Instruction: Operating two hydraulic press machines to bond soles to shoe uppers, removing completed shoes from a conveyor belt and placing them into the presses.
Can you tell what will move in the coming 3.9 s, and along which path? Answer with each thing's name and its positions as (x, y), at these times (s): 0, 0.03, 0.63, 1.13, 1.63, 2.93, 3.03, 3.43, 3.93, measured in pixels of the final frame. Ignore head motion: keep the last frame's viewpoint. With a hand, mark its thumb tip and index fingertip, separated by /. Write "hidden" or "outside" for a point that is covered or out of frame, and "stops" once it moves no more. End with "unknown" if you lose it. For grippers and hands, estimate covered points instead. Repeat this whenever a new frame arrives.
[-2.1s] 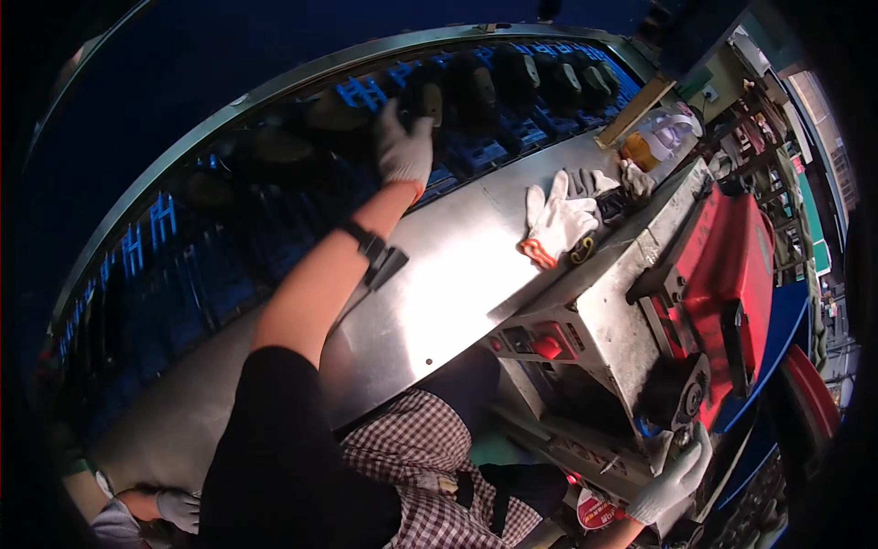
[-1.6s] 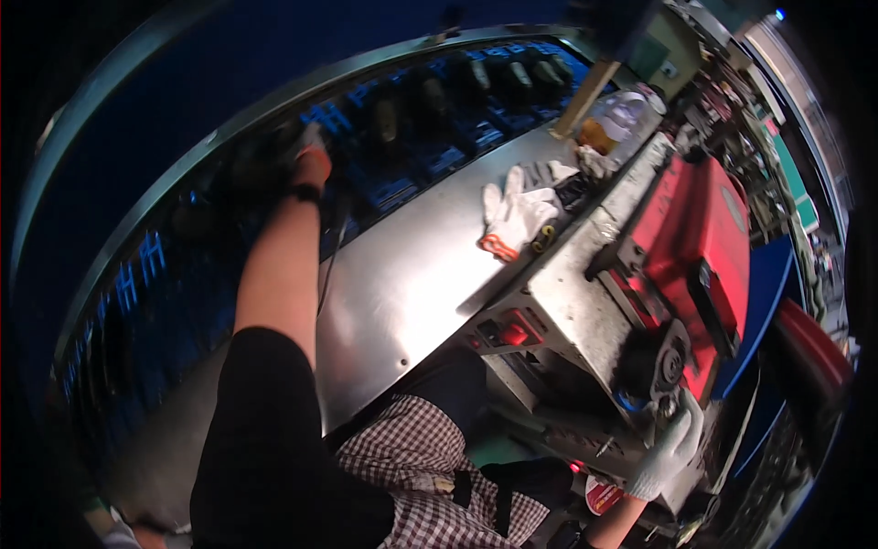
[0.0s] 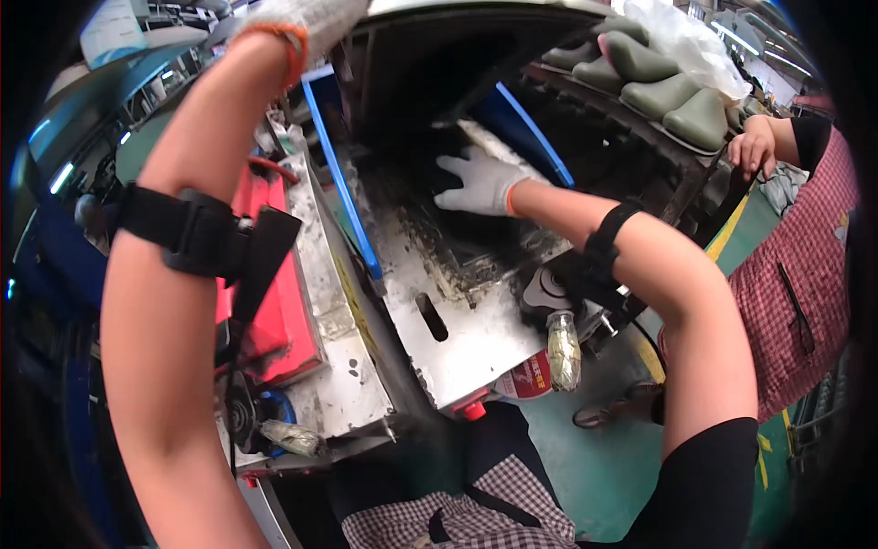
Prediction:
red press lid with black handle: (453, 48) (461, 54) (511, 69) (505, 90) (492, 110) (491, 183) (485, 182) (483, 182) (603, 296)
cam lock lever with taped handle: (561, 340) (561, 340) (561, 340) (561, 340) (561, 340) (585, 319) (575, 325) (579, 252) (562, 247)
black shoe on a last: (442, 185) (446, 186) (458, 177) (452, 183) (461, 185) hidden hidden hidden hidden
left hand: outside outside (421, 68)/(419, 64) (421, 81)/(414, 71) (477, 49)/outside (481, 230)/(519, 191) (477, 231)/(512, 192) (478, 231)/(516, 194) (683, 144)/(665, 91)
right hand: (449, 195)/(454, 153) (448, 201)/(450, 160) (454, 207)/(457, 162) (449, 207)/(448, 157) (448, 208)/(456, 155) (565, 333)/(568, 313) (566, 335)/(568, 313) (590, 221)/(591, 212) (573, 218)/(574, 218)

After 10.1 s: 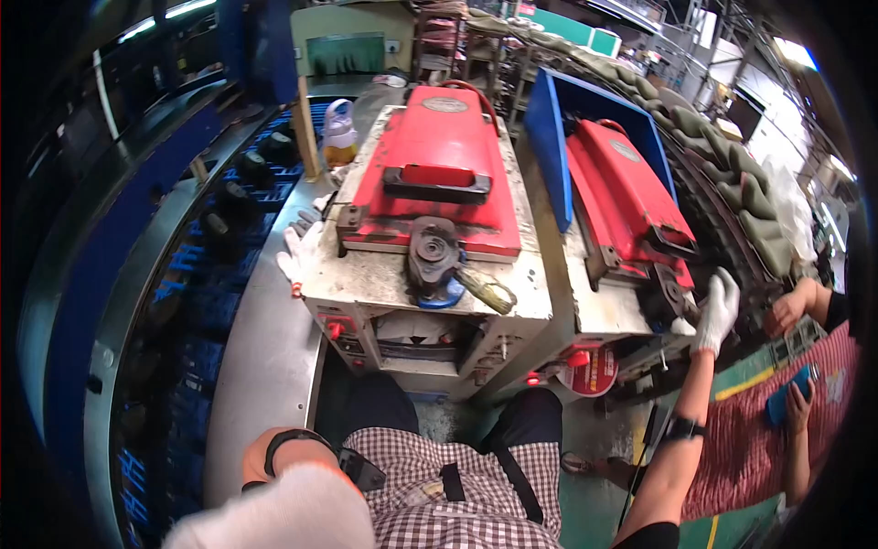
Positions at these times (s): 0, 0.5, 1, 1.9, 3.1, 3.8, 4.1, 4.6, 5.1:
red press lid with black handle: (439, 158) (424, 165) (440, 159) (456, 71) stops
cam lock lever with taped handle: (473, 281) (448, 292) (379, 293) (384, 299) stops
black shoe on a last: hidden hidden hidden (428, 175) (190, 270) (205, 265) (205, 265) hidden hidden
black shoe on a last: hidden hidden hidden hidden (167, 315) (165, 327) (192, 316) (284, 260) (425, 183)
left hand: (183, 541)/outside (457, 205)/(446, 195) (465, 156)/(455, 139) (342, 204)/(323, 169) (214, 268)/(189, 275) (169, 290)/(161, 340) (169, 320)/(176, 306) (238, 298)/(279, 261) (337, 172)/(320, 123)
right hand: (711, 278)/(713, 269) (462, 303)/(448, 282) (420, 324)/(406, 294) (456, 148)/(444, 143) (529, 262)/(524, 237) (501, 281)/(521, 254) (516, 284)/(515, 267) (362, 280)/(364, 214) (435, 153)/(431, 152)

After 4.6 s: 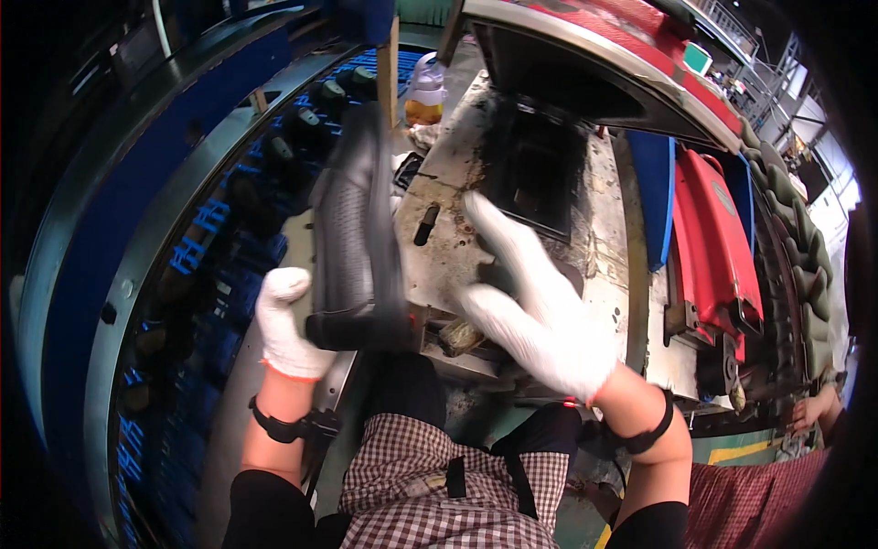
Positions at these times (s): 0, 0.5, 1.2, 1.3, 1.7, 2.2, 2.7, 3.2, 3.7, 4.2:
red press lid with black handle: (610, 62) (610, 62) (650, 76) (652, 80) (571, 158) (540, 155) (545, 152) (554, 150) (541, 152) (541, 152)
red press lid with black handle: (711, 247) (711, 247) (711, 247) (711, 247) (711, 247) (711, 247) (711, 247) (711, 247) (734, 234) (782, 188)
cam lock lever with taped handle: (464, 334) (464, 334) (464, 334) (464, 334) (464, 334) (502, 332) (576, 328) stops
cam lock lever with taped handle: (733, 384) (733, 384) (733, 384) (733, 384) (733, 384) (733, 384) (733, 384) (716, 389) (717, 400) (716, 401)
black shoe on a last: (357, 233) (542, 175) (548, 158) (551, 163) hidden hidden hidden hidden hidden hidden
left hand: (287, 274)/(347, 231) (482, 155)/(455, 71) (678, 30)/outside (686, 23)/(667, 1) (661, 160)/(607, 152) (590, 238)/(551, 215) (577, 228)/(547, 212) (594, 194)/(574, 188) (736, 301)/(766, 276) (807, 179)/(812, 166)
right hand: (470, 302)/(485, 210) (563, 146)/(550, 139) (535, 158)/(561, 144) (578, 181)/(589, 160) (496, 367)/(475, 350) (522, 317)/(482, 318) (712, 372)/(724, 356) (724, 392)/(723, 388) (731, 379)/(738, 363) (694, 283)/(714, 254)

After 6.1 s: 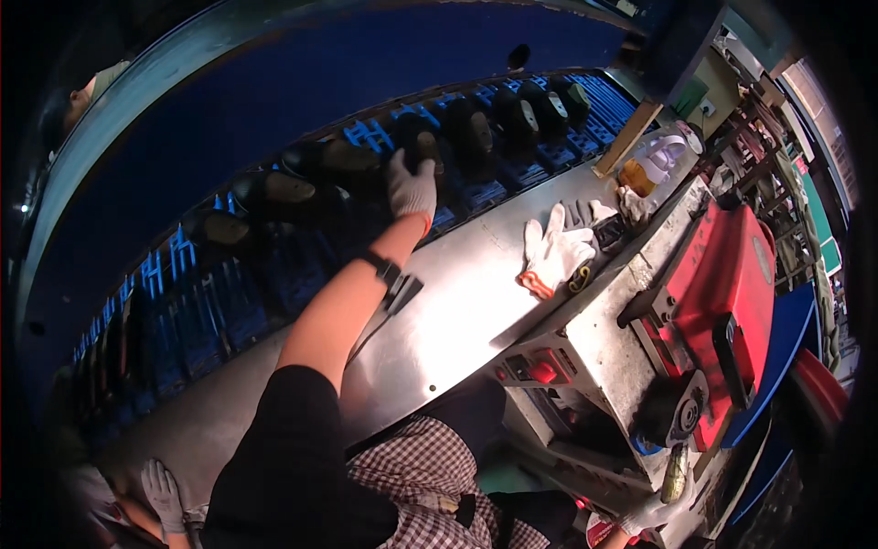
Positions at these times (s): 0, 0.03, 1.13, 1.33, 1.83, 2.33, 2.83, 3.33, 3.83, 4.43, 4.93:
red press lid with black handle: (816, 391) (816, 391) (816, 391) (816, 391) (816, 391) (821, 400) (803, 442) (759, 431) (751, 433) (759, 442) (759, 442)
cam lock lever with taped handle: outside outside outside outside outside outside outside outside outside (694, 548) hidden
black shoe on a last: (336, 161) (336, 161) (512, 299) (685, 458) (739, 532) (746, 467) (745, 474) hidden hidden hidden hidden
left hand: (429, 161)/(394, 147) (422, 163)/(388, 151) (442, 330)/(511, 263) (610, 538)/(670, 397) unknown
right hand: (674, 485)/(691, 472) (674, 486)/(690, 473) (671, 486)/(683, 477) (623, 547)/(687, 507) (748, 538)/(760, 505) (741, 457)/(762, 439) (736, 467)/(757, 452) outside outside (726, 533)/(737, 525) (728, 530)/(741, 520)

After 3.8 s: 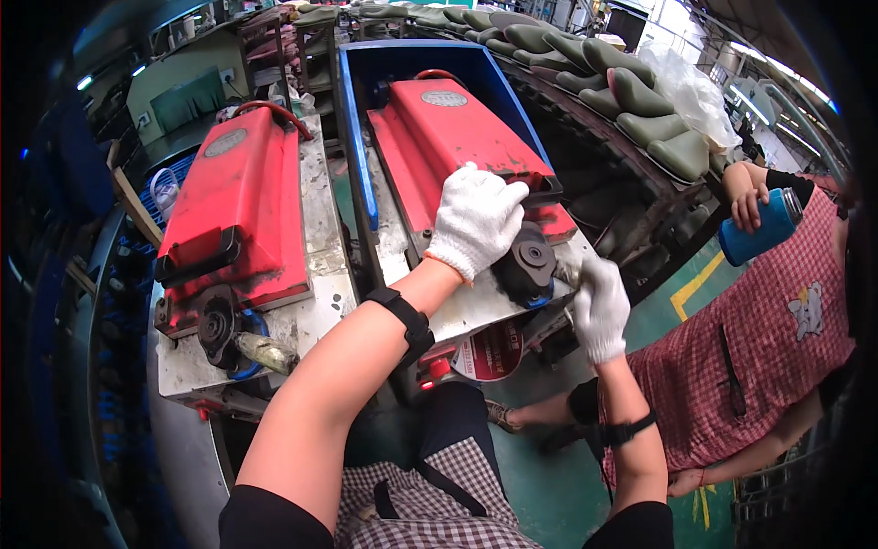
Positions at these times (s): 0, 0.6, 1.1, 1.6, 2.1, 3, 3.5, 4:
cam lock lever with taped handle: (565, 272) (539, 259) hidden hidden hidden hidden hidden hidden
left hand: (516, 207)/(521, 190) (424, 278)/(429, 234) (258, 253)/(234, 252) (255, 250)/(240, 246) (248, 242)/(239, 243) (249, 237)/(239, 241) stops
right hand: (585, 290)/(587, 263) (540, 208)/(535, 190) (541, 203)/(533, 183) (551, 200)/(540, 179) unknown

